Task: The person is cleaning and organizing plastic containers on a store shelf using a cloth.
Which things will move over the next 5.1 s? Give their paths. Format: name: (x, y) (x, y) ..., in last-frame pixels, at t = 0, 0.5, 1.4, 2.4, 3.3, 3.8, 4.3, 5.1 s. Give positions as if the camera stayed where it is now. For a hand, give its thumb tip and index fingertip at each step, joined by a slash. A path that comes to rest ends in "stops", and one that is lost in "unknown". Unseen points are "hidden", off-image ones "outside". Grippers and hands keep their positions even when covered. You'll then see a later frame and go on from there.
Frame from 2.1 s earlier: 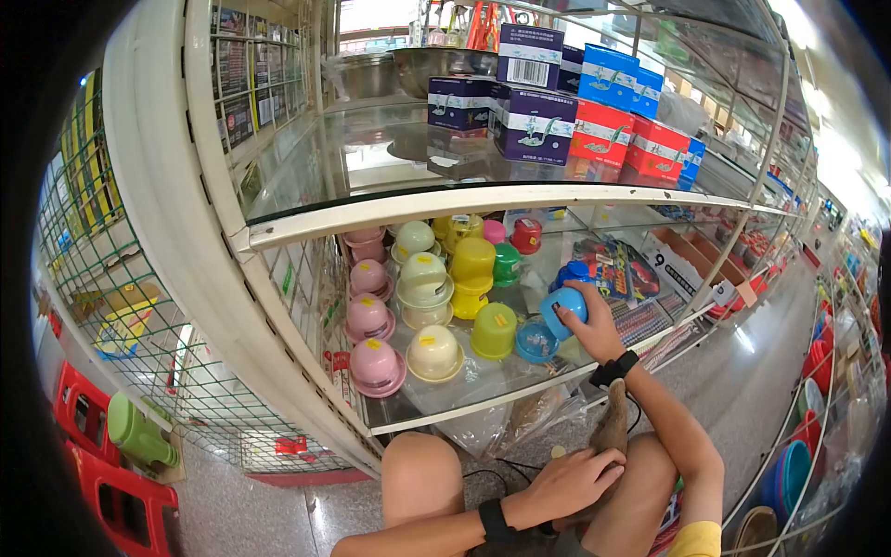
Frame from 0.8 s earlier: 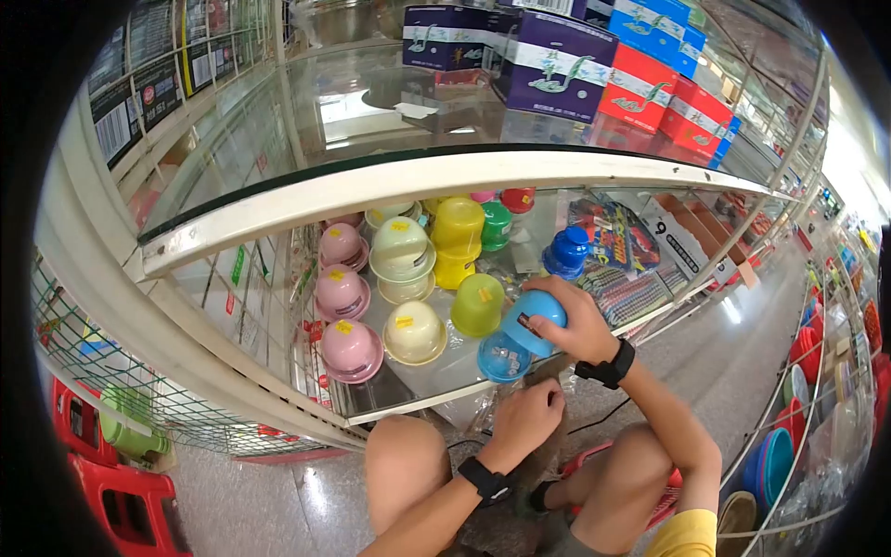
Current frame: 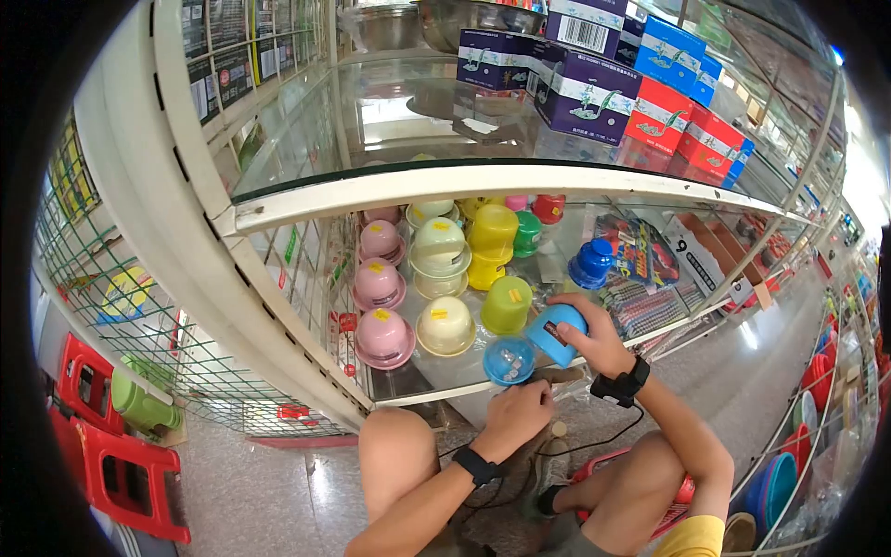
light blue plastic cup: (555, 333) (551, 344) (532, 341) (548, 332) (547, 331) (547, 329) (549, 324) (510, 352)
brown cleaning cloth: (546, 390) (528, 392) (531, 394) (532, 390) (527, 389) (542, 406) (554, 434) (571, 477)
left hand: (546, 393)/(542, 394) (529, 398)/(526, 398) (533, 403)/(529, 402) (535, 403)/(532, 402) (538, 406)/(535, 406) (543, 421)/(536, 419) (557, 491)/(550, 485) (554, 509)/(548, 503)
right hand: (559, 324)/(553, 297) (556, 335)/(552, 310) (533, 342)/(536, 305) (545, 341)/(550, 302) (543, 344)/(544, 304) (542, 338)/(544, 307) (540, 330)/(560, 292) (507, 365)/(520, 314)

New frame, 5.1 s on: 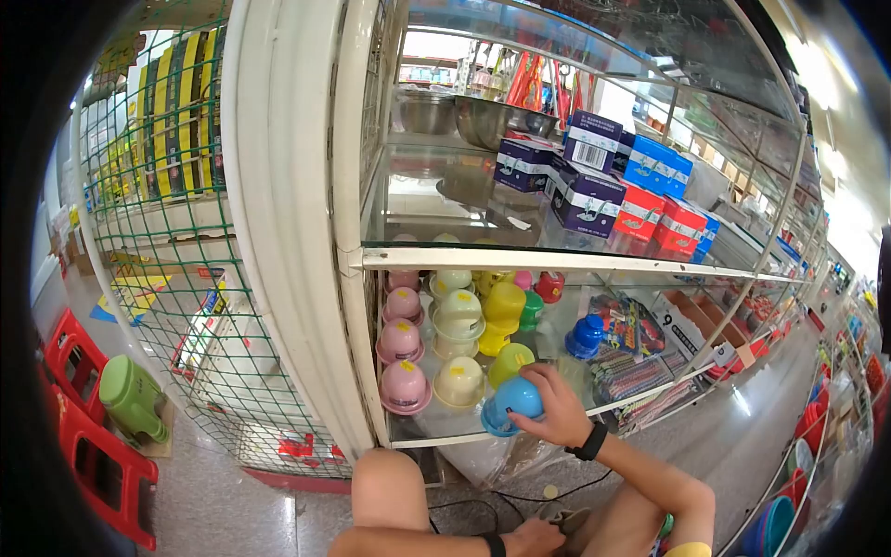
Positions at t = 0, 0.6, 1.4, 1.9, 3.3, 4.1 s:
right hand: (513, 412)/(526, 369) (501, 422)/(503, 380) (502, 419)/(503, 376) (502, 420)/(504, 377) (522, 408)/(529, 367) (514, 413)/(521, 372)

